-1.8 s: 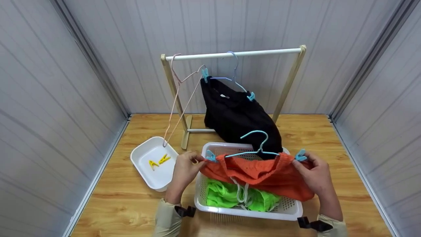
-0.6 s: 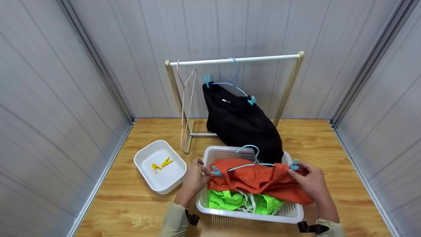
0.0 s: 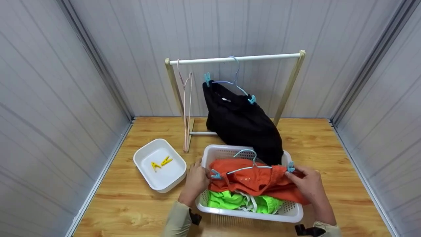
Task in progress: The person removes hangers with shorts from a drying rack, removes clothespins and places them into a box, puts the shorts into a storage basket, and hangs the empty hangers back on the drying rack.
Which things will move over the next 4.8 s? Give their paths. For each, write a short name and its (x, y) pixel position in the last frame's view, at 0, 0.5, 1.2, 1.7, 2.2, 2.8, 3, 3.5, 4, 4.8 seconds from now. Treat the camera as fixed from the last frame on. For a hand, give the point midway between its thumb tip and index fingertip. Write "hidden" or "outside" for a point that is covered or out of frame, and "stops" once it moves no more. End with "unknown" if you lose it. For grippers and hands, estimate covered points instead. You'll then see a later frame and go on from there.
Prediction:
blue clothespin: (216, 174) (216, 173) (214, 172) (206, 167) (175, 163) (158, 154) (157, 161) stops
left hand: (207, 178) (212, 170) (212, 171) (200, 166) (169, 162) (154, 151) (153, 150) (157, 155) (175, 161) (225, 183)
right hand: (285, 169) (286, 169) (287, 170) (286, 169) (286, 168) (286, 169) (286, 169) (286, 169) (290, 171) (308, 176)

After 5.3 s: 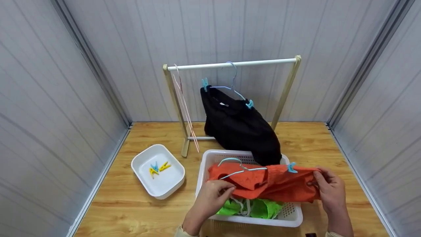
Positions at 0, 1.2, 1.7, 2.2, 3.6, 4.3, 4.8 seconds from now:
orange shorts: (264, 183) (267, 175) (254, 179) stops
turquoise wire hanger: (245, 170) (229, 163) (191, 170) (190, 169) (215, 171) stops
blue clothespin: (291, 168) (252, 147) (238, 151) (234, 151) (152, 145) (156, 153) (157, 160)
left hand: (233, 187) (246, 149) (230, 143) (226, 144) (140, 141) (146, 148) (152, 154)
right hand: (310, 168) (281, 139) (262, 144) (257, 141) (262, 141) (267, 142) (268, 142)

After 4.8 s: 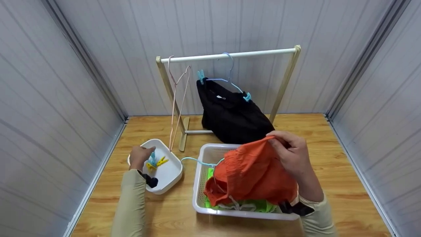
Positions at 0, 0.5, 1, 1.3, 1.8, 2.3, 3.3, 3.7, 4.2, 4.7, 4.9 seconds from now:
orange shorts: (252, 174) (253, 172) (256, 170) (258, 167) (260, 165) (248, 171) (235, 182) stops
turquoise wire hanger: (213, 165) (214, 163) (216, 155) (221, 146) (228, 129) (224, 141) (228, 156) (224, 158) (224, 159) (229, 160) (233, 159)
left hand: (148, 149) (150, 149) (174, 181) (193, 175) (193, 155) (198, 154) (213, 161) (210, 165) (209, 165) (212, 165) (217, 163)
right hand: (265, 137) (268, 135) (287, 130) (301, 125) (316, 125) (298, 144) (246, 159) (256, 160) (272, 162) (280, 159) (285, 158)

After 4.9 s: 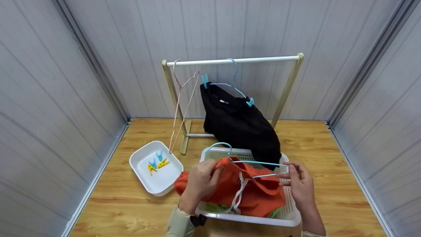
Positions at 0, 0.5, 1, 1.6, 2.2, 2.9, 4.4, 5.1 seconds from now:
turquoise wire hanger: (235, 163) (254, 158) (252, 159) (250, 164) (248, 168) (265, 171) (258, 136) hidden
left hand: (219, 166) (239, 155) (236, 159) (225, 164) (214, 172) (207, 183) (218, 188) unknown
right hand: (286, 163) (309, 160) (312, 159) (308, 161) (303, 163) (333, 166) (322, 156) unknown

